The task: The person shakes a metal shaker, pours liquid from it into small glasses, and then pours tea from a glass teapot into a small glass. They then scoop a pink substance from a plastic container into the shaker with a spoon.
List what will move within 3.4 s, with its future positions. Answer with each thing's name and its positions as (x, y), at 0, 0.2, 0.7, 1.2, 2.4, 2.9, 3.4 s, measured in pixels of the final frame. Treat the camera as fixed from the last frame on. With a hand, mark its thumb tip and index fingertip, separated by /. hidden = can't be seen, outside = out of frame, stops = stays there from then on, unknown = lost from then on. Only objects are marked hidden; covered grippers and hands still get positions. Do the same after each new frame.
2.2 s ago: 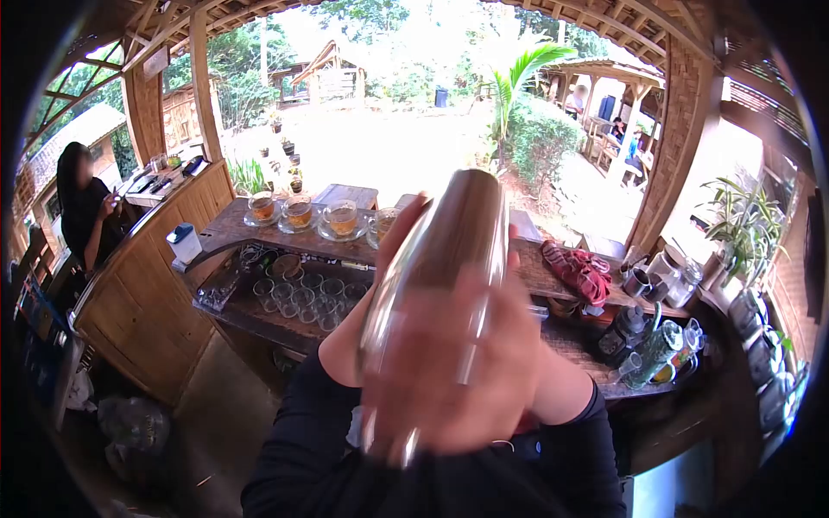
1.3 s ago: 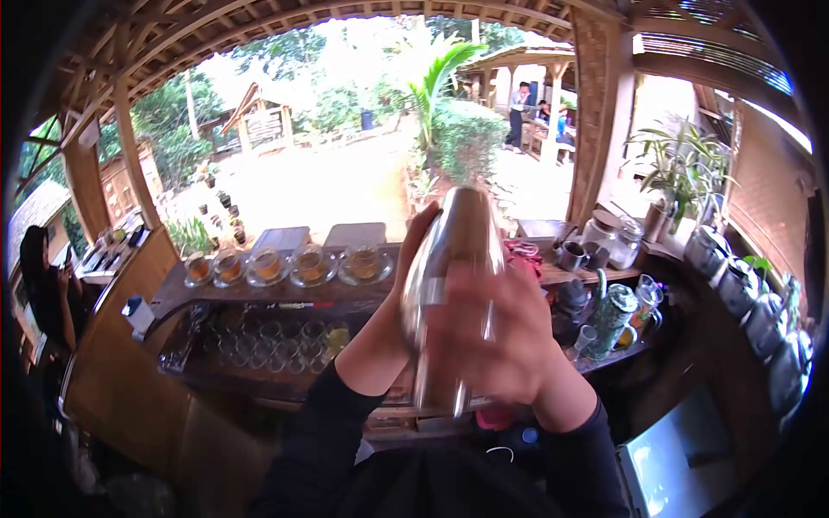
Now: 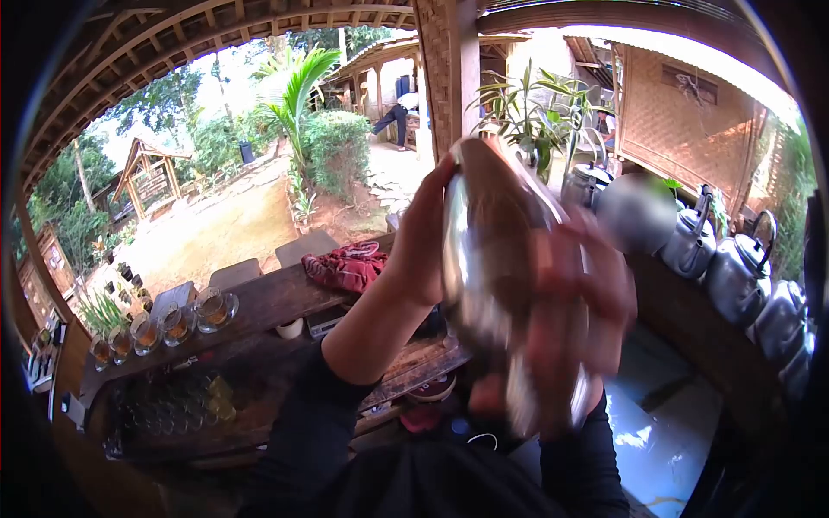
stainless steel cocktail shaker: (505, 259) (481, 237) (299, 246) (166, 308) (95, 411) (121, 386) (203, 305)
small steel shaker cap: (544, 399) (500, 305) (279, 261) (140, 313) (115, 469) (110, 393) (179, 307)
left hand: (431, 169)/(499, 170) (442, 168)/(493, 169) (298, 221)/(329, 205) (176, 292)/(191, 275) (79, 394)/(91, 359) (127, 378)/(125, 351) (203, 297)/(228, 279)
right hand: (491, 344)/(547, 310) (457, 263)/(485, 221) (272, 292)/(277, 247) (143, 351)/(132, 309) (95, 433)/(83, 419) (114, 403)/(105, 383) (178, 345)/(174, 299)

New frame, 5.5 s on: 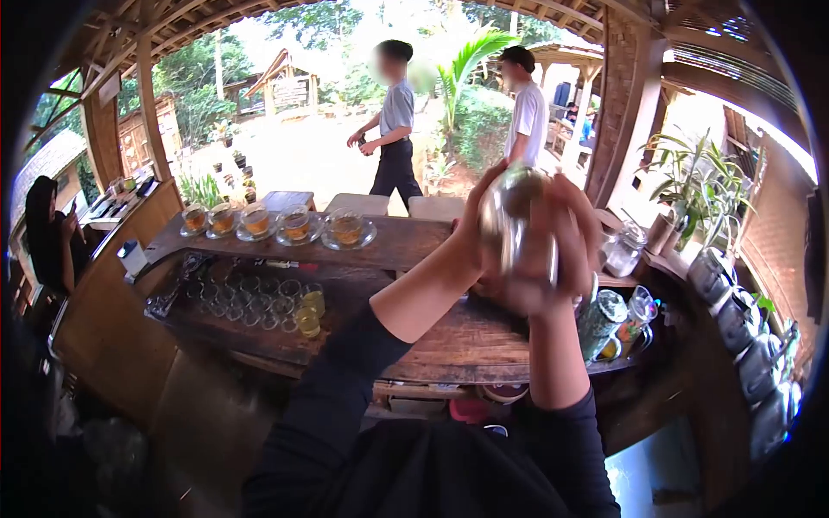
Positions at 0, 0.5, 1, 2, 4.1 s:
stainless steel cocktail shaker: (518, 227) (333, 214) (227, 260) (174, 326) (470, 242)
small steel shaker cap: (528, 269) (325, 211) (212, 259) (172, 411) (470, 289)
left hand: (495, 167)/(541, 180) (324, 204)/(356, 195) (224, 256)/(254, 240) (162, 301)/(186, 278) (452, 185)/(499, 201)
right hand: (505, 257)/(534, 212) (314, 249)/(327, 207) (204, 306)/(205, 256) (173, 386)/(154, 365) (447, 282)/(472, 244)

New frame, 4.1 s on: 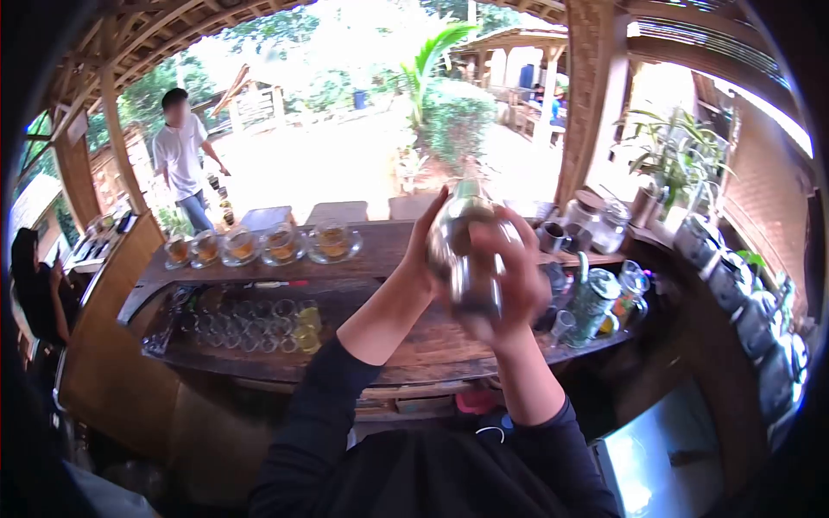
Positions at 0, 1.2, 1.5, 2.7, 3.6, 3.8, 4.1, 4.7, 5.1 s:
stainless steel cocktail shaker: (466, 249) (677, 280) (658, 241) (649, 231) (693, 276) (676, 277) (685, 293) (549, 252) (375, 356)
small steel shaker cap: (475, 298) (637, 432) (688, 336) (696, 285) (721, 343) (652, 388) (664, 418) (556, 347) (433, 489)
left hand: (439, 191)/(489, 203) (660, 178)/(685, 181) (612, 151)/(631, 154) (607, 156)/(648, 170) (665, 181)/(691, 204) (676, 193)/(689, 182) (672, 203)/(692, 201) (521, 164)/(571, 178) (283, 307)/(386, 233)
right hand: (450, 293)/(473, 255) (651, 325)/(698, 313) (660, 243)/(713, 210) (626, 264)/(675, 206) (692, 302)/(740, 279) (651, 310)/(678, 282) (662, 337)/(696, 313) (544, 305)/(549, 280) (401, 456)/(406, 467)

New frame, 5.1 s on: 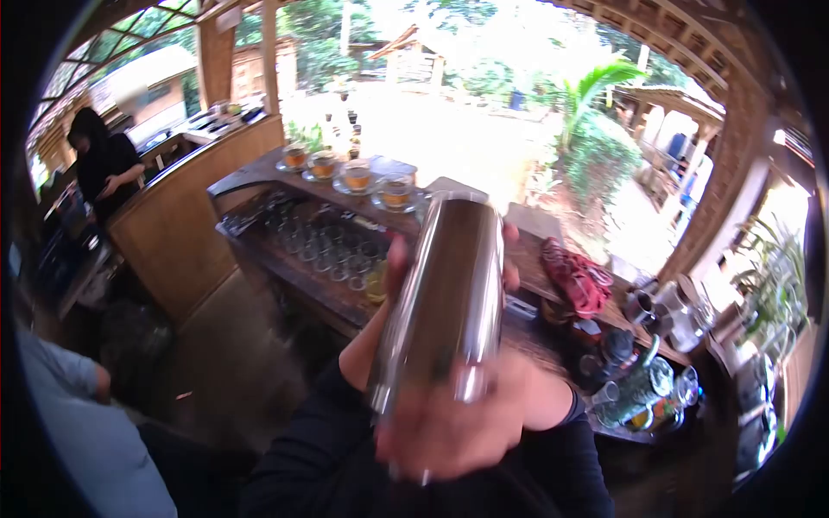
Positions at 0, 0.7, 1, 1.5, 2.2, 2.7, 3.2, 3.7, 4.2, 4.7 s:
stainless steel cocktail shaker: (443, 311) (251, 249) (202, 249) (167, 264) (143, 317) (140, 328) (168, 292) (207, 267) (220, 236) (236, 233)
small steel shaker cap: (412, 466) (238, 257) (203, 314) (159, 286) hidden hidden (190, 408) (212, 358) (213, 286) (222, 230)
left hand: (382, 227)/(508, 208) (246, 223)/(266, 209) (189, 219)/(225, 204) (171, 232)/(209, 214) (103, 279)/(138, 227) (100, 307)/(131, 231) (138, 244)/(187, 203) (186, 223)/(229, 201) (207, 210)/(240, 193) (234, 217)/(261, 206)
right hand: (406, 419)/(404, 431) (224, 259)/(215, 236) (193, 303)/(180, 282) (159, 308)/(147, 298) (164, 390)/(153, 403) (172, 402)/(163, 417) (181, 378)/(172, 389) (198, 316)/(186, 313) (205, 281)/(197, 259) (212, 264)/(213, 230)

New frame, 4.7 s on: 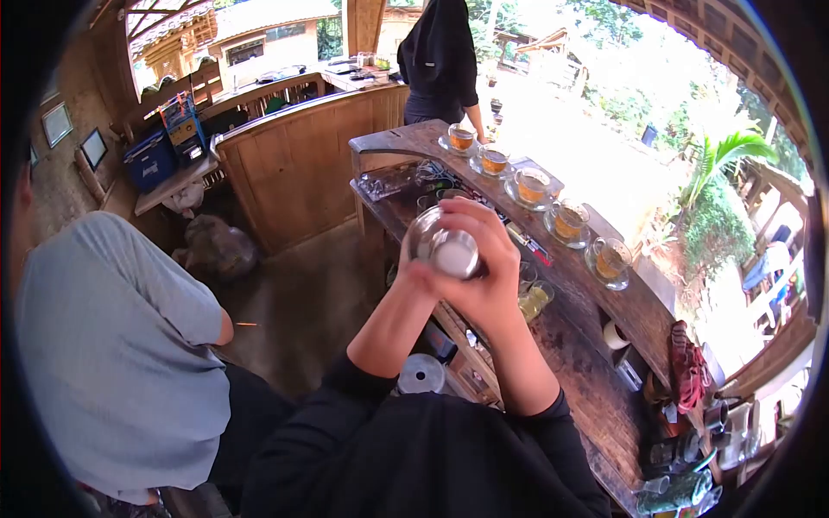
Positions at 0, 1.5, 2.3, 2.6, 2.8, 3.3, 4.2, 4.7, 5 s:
stainless steel cocktail shaker: (440, 241) (385, 361) (394, 266) (421, 326) (479, 304) (665, 381) (765, 426) hidden hidden
small steel shaker cap: (455, 254) outside (397, 302) (418, 496) (477, 404) (622, 502) hidden hidden hidden
left hand: (423, 207)/(461, 205) (335, 243)/(431, 232) (382, 227)/(415, 220) (363, 215)/(464, 208) (450, 218)/(509, 228) (657, 269)/(695, 293) (776, 354)/(785, 380) unknown
right hand: (422, 293)/(441, 250) (365, 464)/(356, 491) (349, 320)/(374, 260) (377, 388)/(392, 349) (448, 378)/(458, 356) (594, 471)/(643, 461) unknown

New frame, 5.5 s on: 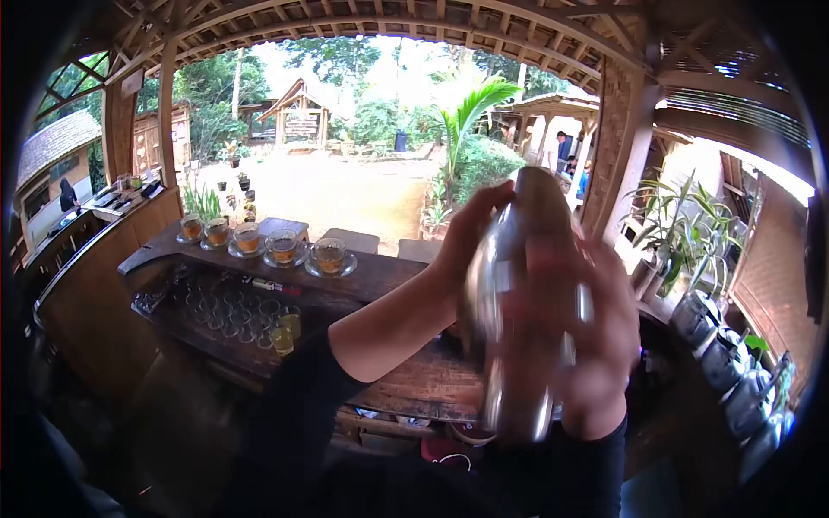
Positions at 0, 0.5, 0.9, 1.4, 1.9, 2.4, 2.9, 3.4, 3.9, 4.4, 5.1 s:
stainless steel cocktail shaker: (525, 291) (510, 290) (451, 310) (293, 309) (184, 333) (113, 327) (98, 318) (199, 329) (218, 356) (203, 338) (224, 318)
small steel shaker cap: (517, 412) (487, 474) (427, 465) (290, 449) (188, 453) (129, 430) (102, 362) (212, 301) (232, 328) (291, 348) (311, 363)
left hand: (507, 181)/(548, 188) (467, 151)/(510, 162) (425, 189)/(462, 193) (267, 222)/(325, 223) (158, 287)/(209, 262) (95, 283)/(133, 265) (81, 311)/(92, 270) (215, 355)/(186, 316) (228, 382)/(211, 342) (213, 363)/(190, 324) (221, 344)/(216, 300)
right hand: (501, 343)/(499, 323) (490, 277)/(516, 227) (387, 402)/(409, 387) (279, 387)/(272, 367) (184, 399)/(168, 394) (124, 404)/(109, 403) (97, 373)/(83, 341) (196, 305)/(218, 304) (219, 327)/(231, 330) (285, 333)/(286, 344) (299, 358)/(303, 363)

